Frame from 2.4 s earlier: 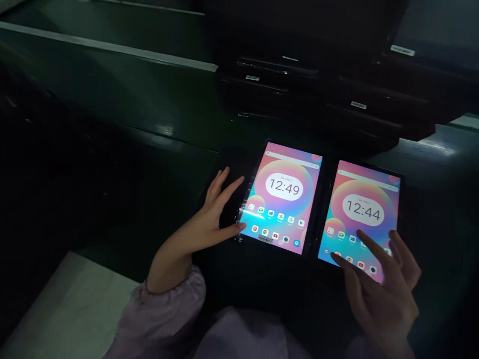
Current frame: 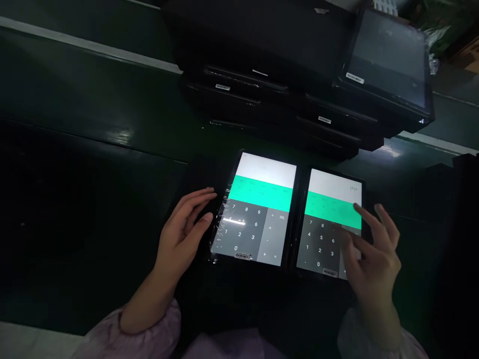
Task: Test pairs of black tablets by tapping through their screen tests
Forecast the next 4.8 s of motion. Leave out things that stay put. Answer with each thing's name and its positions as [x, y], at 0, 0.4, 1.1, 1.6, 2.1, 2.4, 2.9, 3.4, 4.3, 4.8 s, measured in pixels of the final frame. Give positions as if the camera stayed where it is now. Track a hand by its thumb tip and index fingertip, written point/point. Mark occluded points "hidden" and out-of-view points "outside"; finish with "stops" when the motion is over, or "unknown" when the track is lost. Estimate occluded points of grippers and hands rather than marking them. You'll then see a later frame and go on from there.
left hand: [212, 210]/[214, 200] [211, 210]/[215, 200] [211, 211]/[217, 200] [189, 197]/[183, 186] [213, 215]/[208, 191] [224, 217]/[226, 195] [248, 207]/[250, 178] [248, 207]/[248, 178] [249, 181]/[246, 168] [246, 175]/[248, 161]
right hand: [342, 231]/[333, 227] [323, 231]/[315, 225] [359, 224]/[349, 216] [366, 227]/[352, 218] [290, 219]/[283, 205] [295, 216]/[288, 206] [266, 231]/[257, 222] [300, 215]/[293, 205] [343, 204]/[334, 196] [366, 214]/[353, 201]

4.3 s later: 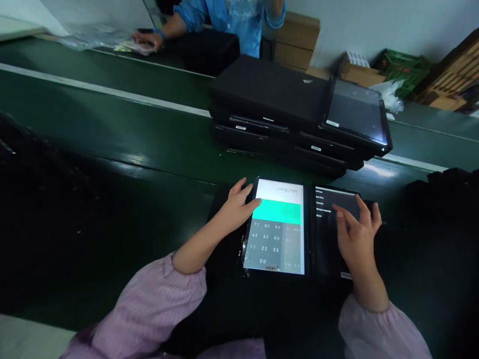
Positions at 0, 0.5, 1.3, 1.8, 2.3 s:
left hand: [258, 198]/[254, 187] [255, 193]/[256, 182] [251, 189]/[251, 180] [262, 195]/[256, 182] [254, 184]/[256, 177]
right hand: [337, 215]/[330, 210] [357, 223]/[346, 214] [338, 236]/[327, 236] [365, 221]/[350, 220] [349, 209]/[337, 204]

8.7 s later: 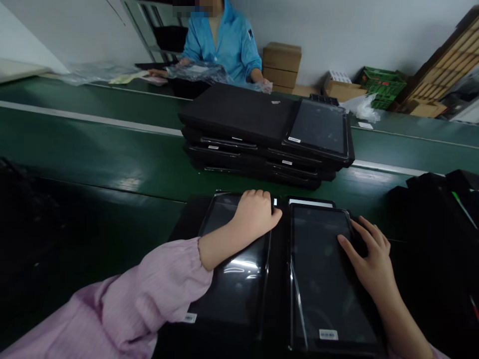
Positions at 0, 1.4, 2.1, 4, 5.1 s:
black tablet with barcode label: [231, 261] [229, 249] stops
black tablet with barcode label: [329, 277] [325, 255] stops
left hand: [271, 208]/[268, 207] [193, 233]/[184, 210] [211, 212]/[208, 194] [212, 253]/[192, 213] [197, 292]/[193, 228]
right hand: [340, 237]/[346, 223] [373, 243]/[371, 233] [352, 254]/[343, 242] [355, 321]/[340, 317] unknown

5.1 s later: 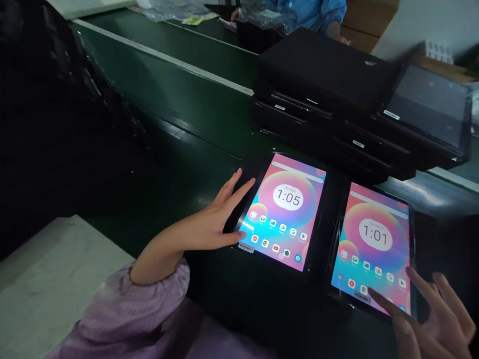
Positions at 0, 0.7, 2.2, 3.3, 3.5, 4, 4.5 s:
left hand: [248, 233]/[252, 179] [250, 233]/[252, 179] [263, 196]/[261, 167] [258, 170]/[256, 157] [257, 171]/[255, 156] [251, 172]/[249, 153] [251, 171]/[251, 156]

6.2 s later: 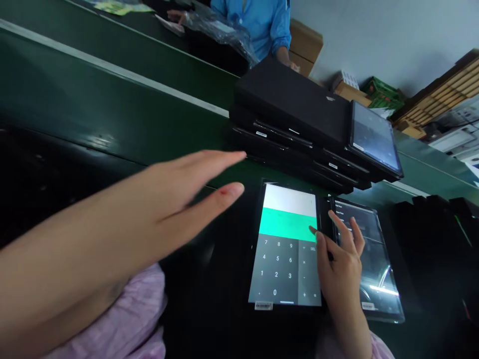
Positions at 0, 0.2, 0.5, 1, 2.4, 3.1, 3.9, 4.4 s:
right hand: [315, 236]/[305, 232] [310, 238]/[300, 230] [303, 250]/[290, 243] [324, 243]/[311, 236] unknown

